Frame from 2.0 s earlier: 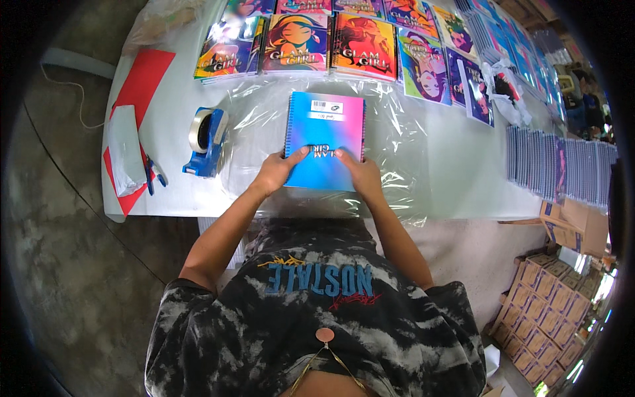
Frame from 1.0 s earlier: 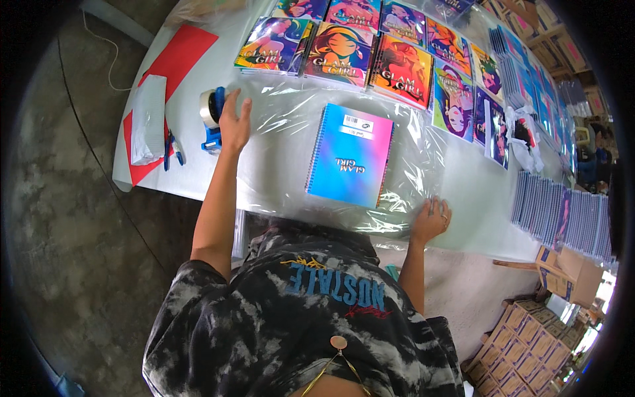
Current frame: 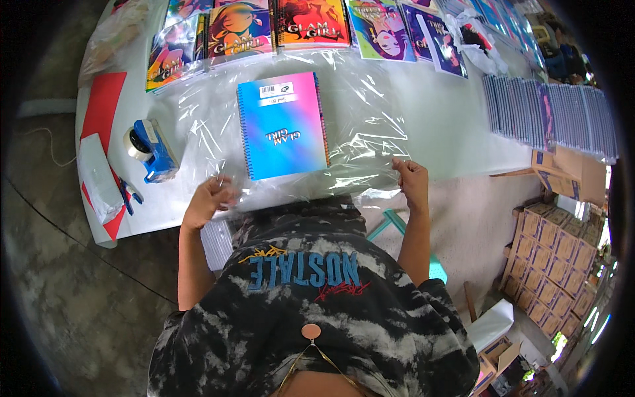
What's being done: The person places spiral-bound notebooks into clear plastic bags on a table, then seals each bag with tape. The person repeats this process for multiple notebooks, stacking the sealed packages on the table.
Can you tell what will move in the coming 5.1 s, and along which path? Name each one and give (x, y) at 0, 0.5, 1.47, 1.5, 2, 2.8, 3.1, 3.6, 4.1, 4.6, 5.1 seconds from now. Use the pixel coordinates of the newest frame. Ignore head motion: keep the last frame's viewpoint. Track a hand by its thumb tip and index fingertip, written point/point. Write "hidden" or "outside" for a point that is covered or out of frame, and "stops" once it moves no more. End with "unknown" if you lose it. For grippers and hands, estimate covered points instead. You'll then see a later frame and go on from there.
clear plastic wrapping sheet: (296, 137) (296, 137) (288, 135) (289, 134) (282, 130) (283, 126) (286, 130) (290, 134) (294, 133) (290, 131) (287, 136)
left hand: (224, 181)/(227, 178) (216, 147)/(221, 157) (280, 145)/(287, 110) (269, 139)/(275, 104) (256, 20)/(253, 18) (240, 50)/(235, 48) (264, 125)/(252, 100) (283, 137)/(266, 104) (238, 183)/(234, 175) (149, 171)/(159, 167) (266, 107)/(253, 118)
right hand: (393, 163)/(392, 165) (395, 114)/(386, 117) (279, 139)/(288, 138) (278, 139)/(287, 138) (274, 138)/(285, 136) (277, 133)/(287, 132) (286, 127)/(291, 133) (275, 134)/(281, 134) (285, 139)/(295, 137) (287, 133)/(273, 87) (285, 140)/(269, 80)

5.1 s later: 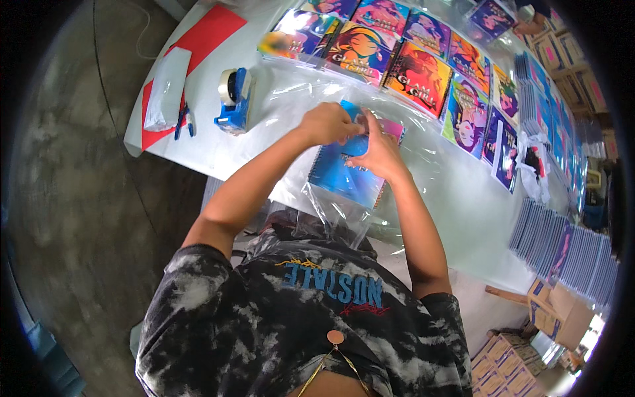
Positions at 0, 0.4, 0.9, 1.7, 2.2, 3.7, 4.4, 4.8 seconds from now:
stack of spiral notebooks: (357, 156) (356, 152) (367, 141) (365, 136) (363, 139) (369, 133) (365, 138) (359, 137)
clear plastic wrapping sheet: (355, 162) (353, 159) (366, 143) (365, 136) (363, 136) (373, 128) (365, 138) (359, 137)
left hand: (356, 128)/(338, 131) (337, 132)/(325, 122) (334, 116)/(339, 96) (343, 132)/(325, 83) (331, 112)/(325, 89) (366, 67)/(382, 53) (293, 134)/(291, 119) (228, 108)/(234, 109)
right hand: (351, 164)/(368, 109) (377, 153)/(410, 141) (391, 144)/(410, 131) (381, 138)/(413, 122) (390, 130)/(435, 128) (363, 152)/(363, 130) (371, 154)/(370, 154) (372, 151)/(371, 156)

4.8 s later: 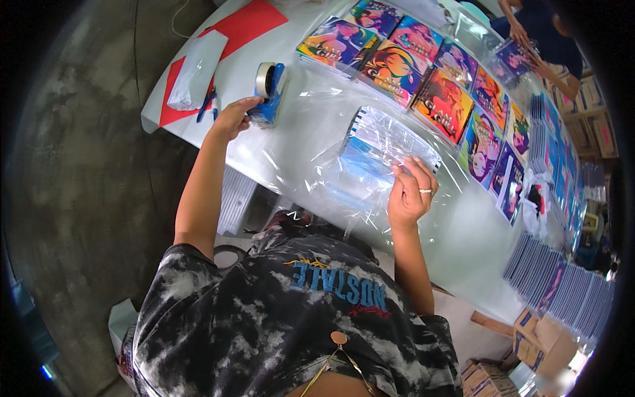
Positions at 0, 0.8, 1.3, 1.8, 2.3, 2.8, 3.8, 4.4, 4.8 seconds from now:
stack of spiral notebooks: (387, 152) (385, 151) (392, 129) (397, 136) (389, 133) (391, 137) (383, 135) (385, 129) (379, 130)
clear plastic wrapping sheet: (387, 152) (385, 151) (383, 125) (398, 132) (389, 132) (391, 135) (385, 130) (387, 125) (379, 127)
left hand: (255, 103)/(260, 105) (378, 170)/(364, 186) (367, 175)/(375, 166) (389, 105)/(377, 84) (362, 134)/(364, 121) (344, 53)/(331, 31) (384, 139)/(379, 96) (396, 112)/(394, 104) (382, 142)/(392, 141)
right hand: (395, 167)/(395, 171) (396, 175)/(424, 137) (416, 154)/(449, 117) (436, 107)/(438, 123) (400, 135)/(408, 127) (370, 188)/(381, 167) (378, 154)/(383, 130) (382, 151)/(381, 131) (390, 144)/(401, 136)

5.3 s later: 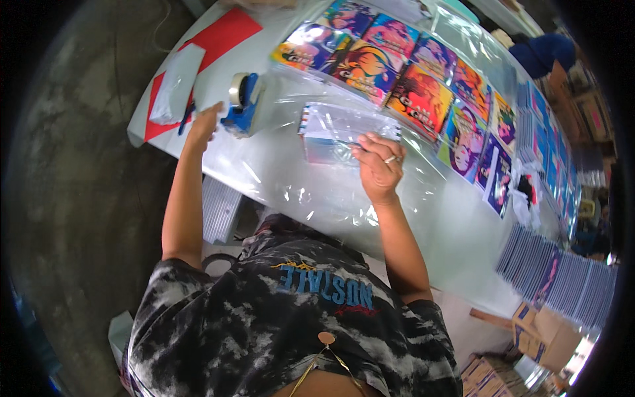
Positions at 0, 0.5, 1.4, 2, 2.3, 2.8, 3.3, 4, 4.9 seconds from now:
stack of spiral notebooks: (347, 133) (346, 136) (337, 153) (479, 227) (561, 275) hidden hidden hidden hidden
clear plastic wrapping sheet: (347, 133) (346, 136) (337, 153) (479, 227) (561, 275) hidden hidden hidden hidden
left hand: (218, 105)/(218, 105) (214, 131)/(217, 132) (297, 154)/(317, 176) (481, 209)/(482, 198) (570, 263)/(564, 252) (479, 186)/(475, 164) (304, 153)/(299, 120) (308, 142)/(302, 114) (363, 53)/(345, 45)
right hand: (351, 149)/(354, 155) (352, 145)/(356, 152) (355, 174)/(348, 154) (389, 241)/(408, 234) (387, 234)/(413, 225) (385, 235)/(413, 225) (392, 238)/(416, 229) (387, 223)/(412, 215) (485, 185)/(499, 184)

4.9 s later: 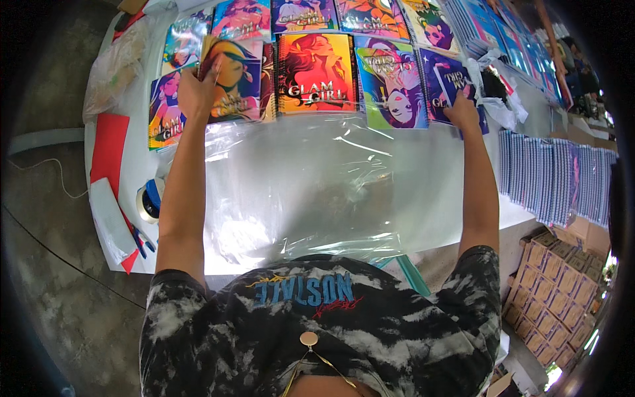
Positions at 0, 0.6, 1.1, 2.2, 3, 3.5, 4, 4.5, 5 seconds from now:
dark purple spiral notebook: (458, 91) (481, 80) (305, 180) (325, 176) stops
notebook with orange-headband girl: (234, 79) (98, 188) (150, 244) (286, 195) hidden hidden hidden hidden hidden
purple and teal spiral notebook: (169, 109) (169, 109) hidden (166, 108) (255, 153) stops
red and orange spiral notebook: (316, 72) (316, 72) (316, 72) (321, 69) (316, 166) stops
green and purple spiral notebook: (391, 83) (391, 83) (391, 83) (391, 83) (398, 86) (386, 59) (285, 201) stops
lavender spiral notebook: (305, 14) (305, 14) (305, 14) (305, 14) (305, 14) (305, 14) (305, 14) (304, 9) (318, 5)
left hand: (217, 72)/(198, 78) (70, 231)/(71, 201) (121, 254)/(126, 222) (159, 96)/(137, 103) (232, 196)/(218, 189) (205, 195)/(192, 187) (183, 64)/(176, 57) (211, 33)/(208, 29) (217, 13)/(200, 19)
right hand: (443, 104)/(459, 93) (482, 117)/(486, 112) (305, 154)/(314, 161) (302, 57)/(316, 44) (408, 96)/(422, 84) (424, 105)/(435, 93) (316, 160)/(327, 140) (273, 27)/(291, 3) (341, 23)/(337, 15)

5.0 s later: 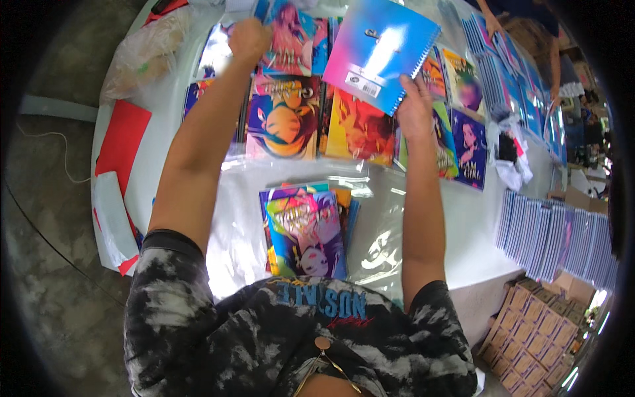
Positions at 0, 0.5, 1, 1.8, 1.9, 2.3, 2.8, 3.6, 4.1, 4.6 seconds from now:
blue notebook with pink girl: (288, 38) (294, 233) (276, 235) (305, 236) (305, 236) (301, 225) (295, 213) hidden hidden hidden
lavender spiral notebook: (381, 52) (398, 263) hidden hidden hidden hidden hidden hidden hidden hidden
orange and purple spiral notebook: (434, 74) (434, 74) (434, 74) (334, 103) (323, 214) (321, 237) (320, 260) hidden hidden hidden
yellow spiral notebook: (463, 83) (463, 83) (463, 83) (463, 83) (463, 83) (467, 86) (412, 155) hidden hidden hidden
left hand: (275, 26)/(255, 26) (258, 236)/(249, 234) (258, 240)/(240, 235) (234, 248)/(197, 228) (254, 254)/(222, 224) unknown
right hand: (401, 79)/(398, 68) (401, 239)/(408, 215) (363, 189)/(348, 178) (387, 119)/(372, 107) (352, 181)/(333, 175) (467, 99)/(484, 107) (422, 198)/(429, 197) (318, 302)/(350, 257) (329, 312)/(377, 258) (333, 319)/(359, 252)

